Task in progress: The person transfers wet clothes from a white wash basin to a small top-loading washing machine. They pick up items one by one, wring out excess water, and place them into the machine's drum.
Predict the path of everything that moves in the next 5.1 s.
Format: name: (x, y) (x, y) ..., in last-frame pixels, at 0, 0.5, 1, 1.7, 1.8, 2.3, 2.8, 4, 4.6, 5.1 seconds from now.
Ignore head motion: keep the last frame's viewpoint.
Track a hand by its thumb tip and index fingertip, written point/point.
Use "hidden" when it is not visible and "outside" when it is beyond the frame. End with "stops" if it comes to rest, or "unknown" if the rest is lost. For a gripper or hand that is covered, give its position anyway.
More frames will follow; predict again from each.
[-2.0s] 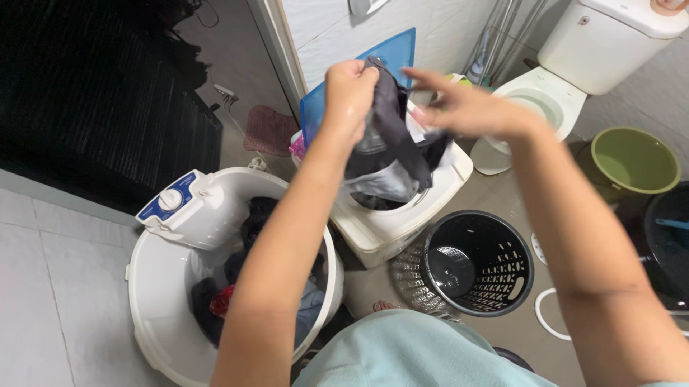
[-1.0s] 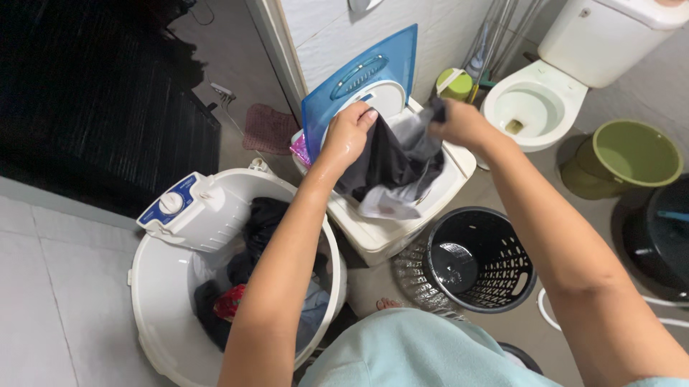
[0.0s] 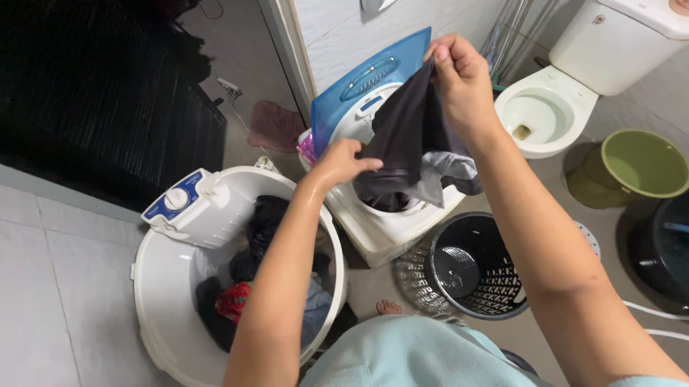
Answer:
dark gray garment with light gray panels: (411, 145) (393, 169) (418, 144) (401, 164) (400, 157) (406, 132) (367, 129) (395, 133) (385, 177) (363, 175)
left hand: (376, 160)/(362, 154) (387, 133)/(384, 135) (355, 141)/(349, 135) (370, 173)/(359, 157) (367, 158)/(355, 147) (341, 151)/(335, 138) (363, 111)/(354, 67) (346, 103)/(351, 92) (351, 191)/(357, 180) (277, 222)/(278, 212)
right hand: (437, 49)/(428, 59) (394, 136)/(389, 126) (446, 97)/(444, 92) (416, 128)/(407, 112) (421, 116)/(414, 106) (442, 68)/(439, 63) (383, 79)/(383, 80) (414, 76)/(419, 75) (419, 166)/(416, 151) (357, 193)/(353, 188)

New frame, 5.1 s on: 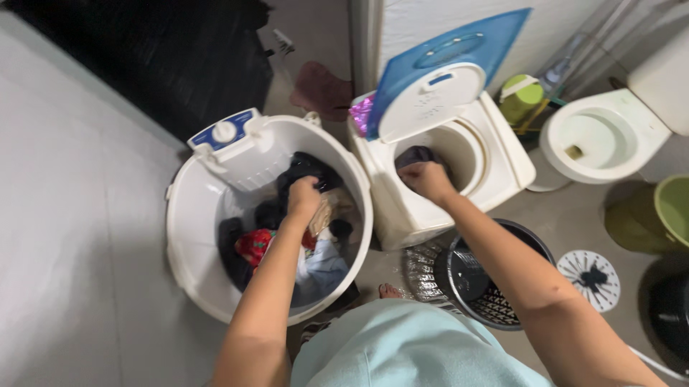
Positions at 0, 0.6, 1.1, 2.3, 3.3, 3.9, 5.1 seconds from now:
black shorts: (301, 181) (293, 177) (290, 176) (278, 182) (270, 208) (263, 192) (251, 192)
left hand: (314, 189)/(317, 179) (280, 219)/(269, 199) (278, 215)/(272, 202) (287, 195)/(280, 187) (289, 215)/(256, 180) (240, 185)/(240, 176) (170, 149)/(166, 147)
right hand: (406, 179)/(402, 173) (328, 184)/(323, 167) (314, 200)/(321, 176) (302, 140)/(302, 128) (304, 185)/(309, 189) (280, 135)/(296, 112) (319, 162)/(315, 141)

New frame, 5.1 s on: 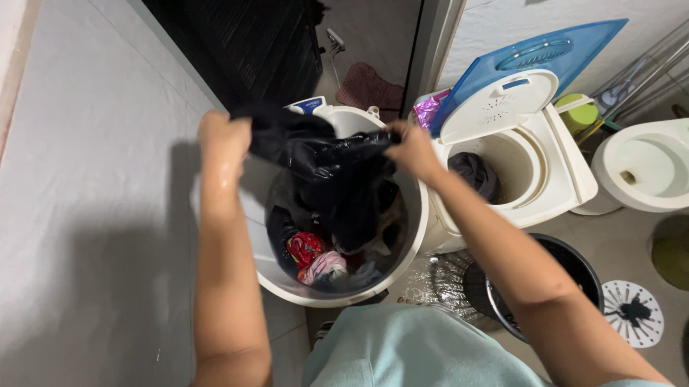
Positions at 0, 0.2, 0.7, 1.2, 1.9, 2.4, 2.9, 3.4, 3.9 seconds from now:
black shorts: (328, 170) (343, 168) (347, 150) (389, 96) (381, 139) (332, 159) (335, 171) (344, 161) (331, 172)
left hand: (245, 121)/(241, 118) (247, 149)/(250, 142) (323, 172)/(271, 112) (335, 148)/(319, 130) (372, 127)/(367, 80) (288, 171)/(299, 161) (299, 169)/(308, 160) (309, 155)/(310, 144) (328, 173)/(336, 179)
right hand: (385, 152)/(382, 130) (387, 123)/(379, 96) (321, 96)/(324, 70) (434, 23)/(434, 12) (353, 203)/(379, 163) (354, 147)/(354, 137) (378, 203)/(383, 171) (392, 146)/(366, 150) (335, 166)/(339, 168)

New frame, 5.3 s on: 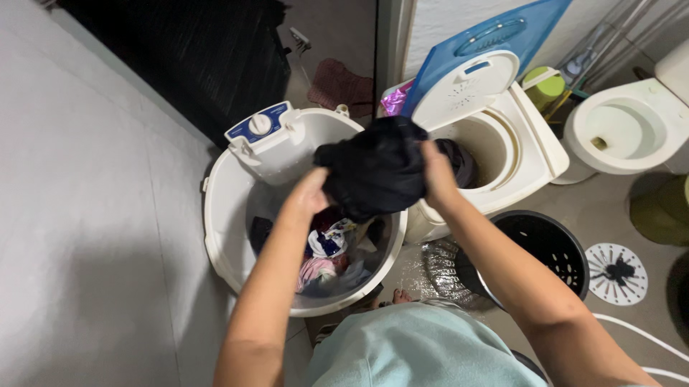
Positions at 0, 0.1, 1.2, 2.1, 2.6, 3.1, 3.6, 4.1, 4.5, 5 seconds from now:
black shorts: (375, 167) (411, 161) (465, 173) (514, 114) (507, 110) (527, 105) (517, 123) (487, 145) (483, 136) (495, 138)
left hand: (333, 167)/(344, 167) (362, 157)/(374, 157) (459, 149)/(452, 139) (453, 95)/(439, 72) (494, 91)/(494, 34) (458, 108)/(458, 109) (471, 99)/(477, 90) (545, 68)/(548, 56) (451, 109)/(441, 117) (447, 92)/(446, 91)
right hand: (425, 142)/(406, 145) (475, 132)/(455, 133) (462, 208)/(478, 170) (633, 61)/(684, 28) (546, 67)/(551, 50) (639, 29)/(641, 17) (618, 56)/(616, 47) (528, 127)/(537, 84) (551, 84)/(549, 68) (589, 122)/(593, 119)

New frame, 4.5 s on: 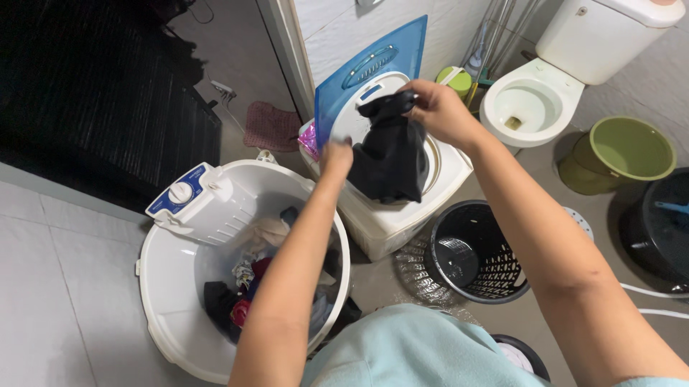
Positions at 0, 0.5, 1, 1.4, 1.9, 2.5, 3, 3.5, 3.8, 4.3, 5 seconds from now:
black shorts: (389, 153) (400, 152) (390, 146) (391, 122) (411, 136) (404, 156) (378, 170) stops
navy garment with white print: hidden hidden hidden hidden hidden hidden hidden (286, 275) (286, 275) (280, 272) (246, 252)
left hand: (352, 137)/(348, 145) (330, 131)/(329, 131) (371, 91)/(364, 81) (352, 125)/(341, 99) (343, 121)/(341, 116) (369, 121)/(378, 111) (324, 182)/(332, 175) (269, 256)/(268, 247) (272, 273)/(261, 257) (273, 261)/(270, 264) (226, 233)/(230, 235)
right hand: (402, 112)/(396, 99) (466, 124)/(470, 120) (416, 122)/(426, 103) (396, 73)/(393, 64) (455, 67)/(455, 64) (433, 137)/(437, 118) (416, 174)/(412, 159) (322, 239)/(313, 237) (314, 261)/(306, 261) (309, 259)/(301, 252) (262, 243)/(256, 238)

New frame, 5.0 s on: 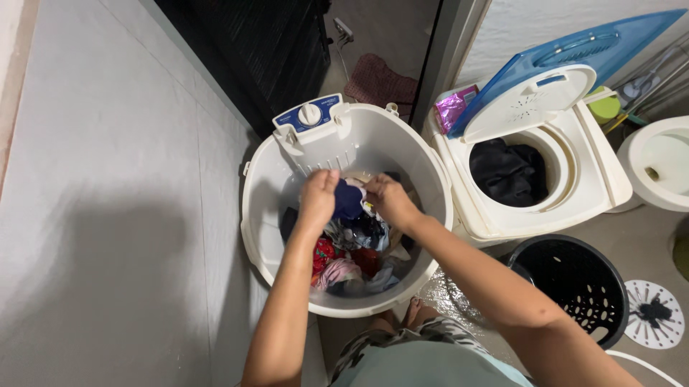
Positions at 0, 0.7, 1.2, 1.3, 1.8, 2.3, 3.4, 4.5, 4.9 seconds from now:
navy garment with white print: (349, 200) (356, 169) (348, 203) (348, 205) (369, 192) (385, 191) (354, 208) (359, 175) (360, 182)
left hand: (335, 171)/(334, 175) (343, 201)/(339, 196) (345, 158)/(350, 161) (343, 148)/(351, 152) (358, 186)/(340, 161) (337, 209)/(329, 193) (323, 180)/(320, 152) (330, 156)/(329, 148) (325, 185)/(338, 180)
right hand: (365, 198)/(361, 190) (379, 136)/(378, 138) (389, 185)/(383, 139) (361, 193)/(354, 143) (355, 141)/(350, 132) (432, 132)/(430, 131) (386, 170)/(375, 166) (384, 228)/(404, 170) (387, 175)/(388, 161)

